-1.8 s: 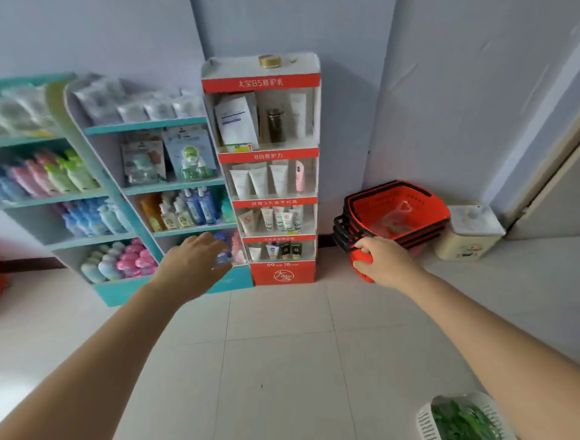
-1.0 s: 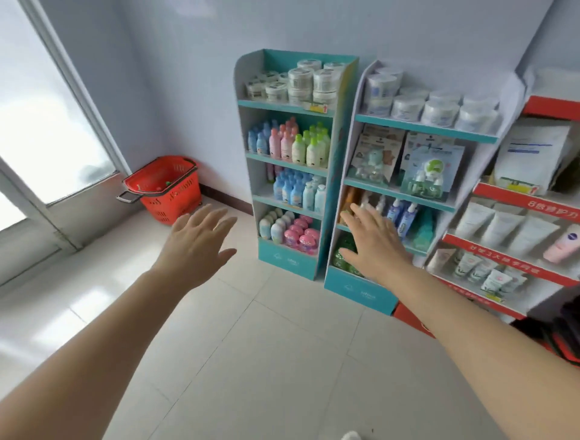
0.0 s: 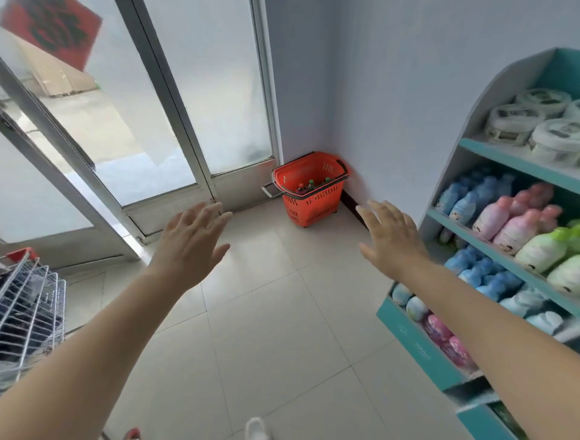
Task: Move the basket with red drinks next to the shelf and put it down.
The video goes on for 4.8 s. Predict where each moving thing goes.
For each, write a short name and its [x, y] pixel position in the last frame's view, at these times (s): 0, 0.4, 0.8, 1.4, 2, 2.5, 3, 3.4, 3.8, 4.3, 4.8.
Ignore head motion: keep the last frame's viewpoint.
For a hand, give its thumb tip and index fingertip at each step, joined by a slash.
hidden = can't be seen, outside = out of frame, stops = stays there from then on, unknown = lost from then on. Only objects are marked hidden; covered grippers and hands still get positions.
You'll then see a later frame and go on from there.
red shopping basket with drinks: [310, 188] [310, 188] [310, 188] [310, 188] [310, 188] [310, 188] [307, 187] [308, 188] [309, 193] [312, 205] [316, 226]
left hand: [222, 251]/[223, 217] [217, 192]/[219, 168] [213, 141]/[216, 125] [242, 104]/[244, 95] [272, 124]/[276, 119] [286, 164]/[289, 156] [286, 170]/[290, 162] [285, 173]/[291, 163] [284, 177]/[291, 167] [288, 184]/[298, 174] [299, 197]/[309, 187]
right hand: [359, 239]/[360, 201] [321, 179]/[323, 152] [291, 137]/[296, 116] [297, 109]/[301, 96] [308, 131]/[314, 122] [313, 176]/[322, 169] [317, 189]/[327, 180] [317, 190]/[327, 181] [317, 195]/[327, 187] [316, 211]/[327, 204] [318, 232]/[336, 229]

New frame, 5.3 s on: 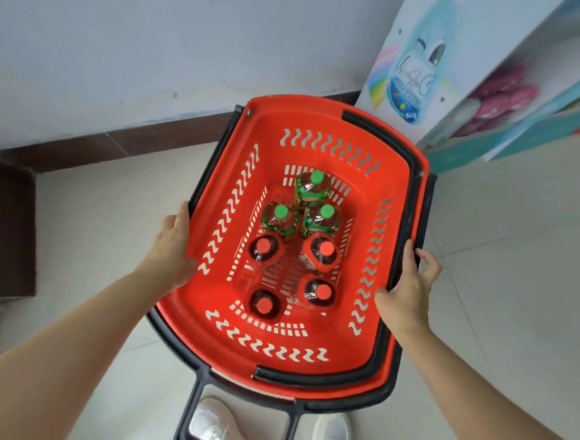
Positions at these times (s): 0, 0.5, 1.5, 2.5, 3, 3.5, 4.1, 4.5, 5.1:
red shopping basket with drinks: [290, 249] [414, 283] outside outside outside outside outside outside outside
left hand: [195, 257]/[185, 197] [336, 251]/[342, 194] [487, 275]/[550, 234] outside outside outside outside outside outside
right hand: [377, 287]/[411, 241] [485, 354]/[559, 335] outside outside outside outside outside outside outside

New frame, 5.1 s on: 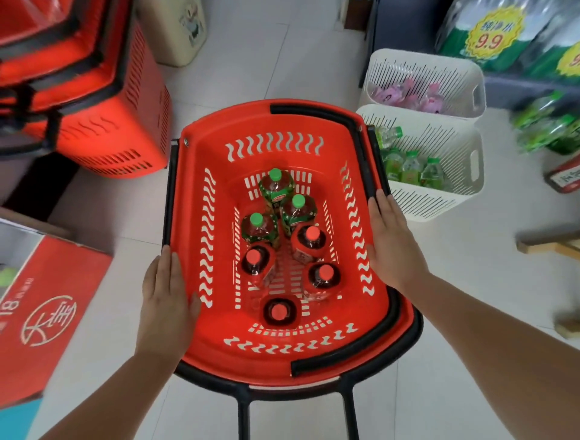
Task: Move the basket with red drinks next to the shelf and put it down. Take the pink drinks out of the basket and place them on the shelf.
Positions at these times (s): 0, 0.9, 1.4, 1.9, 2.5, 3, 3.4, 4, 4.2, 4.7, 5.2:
red shopping basket with drinks: [283, 249] [281, 125] [296, 82] [308, 48] [312, 36] [311, 31] stops
left hand: [195, 291]/[171, 254] [204, 139]/[193, 107] [224, 80]/[218, 46] [250, 43]/[239, 5] [262, 34]/outside outside outside unknown
right hand: [368, 239]/[376, 192] [345, 117]/[358, 77] [355, 72]/[369, 40] [369, 44]/[380, 8] [366, 27]/[375, 8] outside outside unknown

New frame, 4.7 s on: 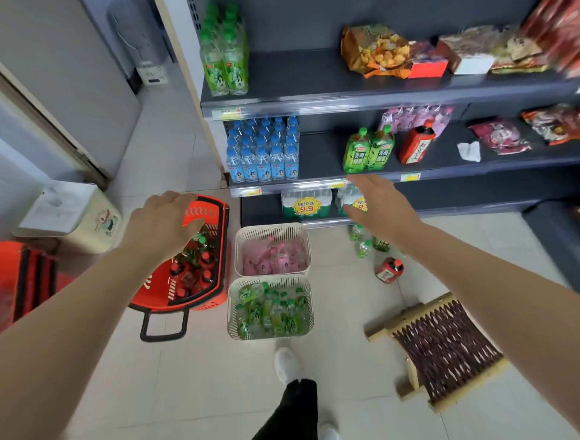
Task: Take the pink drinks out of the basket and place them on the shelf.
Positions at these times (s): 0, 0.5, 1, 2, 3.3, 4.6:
pink drink bottle: hidden hidden hidden hidden [278, 252] [251, 254]
pink drink bottle: hidden hidden hidden hidden [264, 248] [264, 234]
left hand: [201, 218]/[193, 194] [208, 175]/[201, 160] [203, 195]/[185, 187] [259, 255]/[246, 252] [286, 258]/[271, 250] [257, 249]/[239, 248]
right hand: [345, 203]/[348, 171] [299, 163]/[299, 143] [262, 166]/[253, 154] [277, 229]/[269, 222] [272, 244]/[274, 247] [263, 231]/[261, 229]

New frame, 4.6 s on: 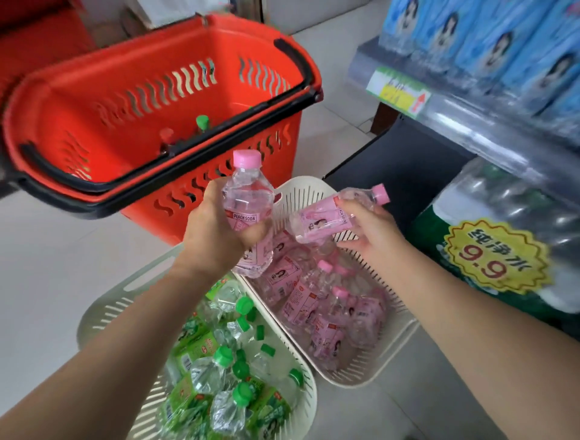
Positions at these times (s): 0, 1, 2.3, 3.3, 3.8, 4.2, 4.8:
pink drink bottle: [333, 215] [357, 164] hidden hidden hidden hidden hidden
left hand: [270, 219]/[237, 178] [116, 112]/[40, 92] unknown
right hand: [334, 203]/[338, 200] [346, 115]/[325, 129] unknown

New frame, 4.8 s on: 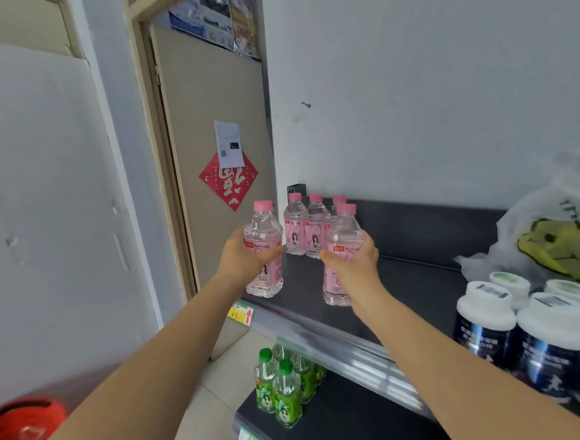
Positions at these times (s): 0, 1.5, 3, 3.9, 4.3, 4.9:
pink drink bottle: [264, 250] [279, 229] [282, 222] [282, 222] [282, 222] hidden
pink drink bottle: [343, 256] [326, 246] [259, 238] [261, 236] [249, 238] hidden
left hand: [281, 246]/[264, 230] [287, 245]/[275, 229] [201, 251]/[195, 236] [207, 264]/[202, 247] [197, 290]/[191, 273] outside
right hand: [320, 248]/[350, 225] [311, 255]/[334, 222] [245, 243]/[277, 217] [251, 255]/[280, 235] [222, 251]/[250, 232] outside

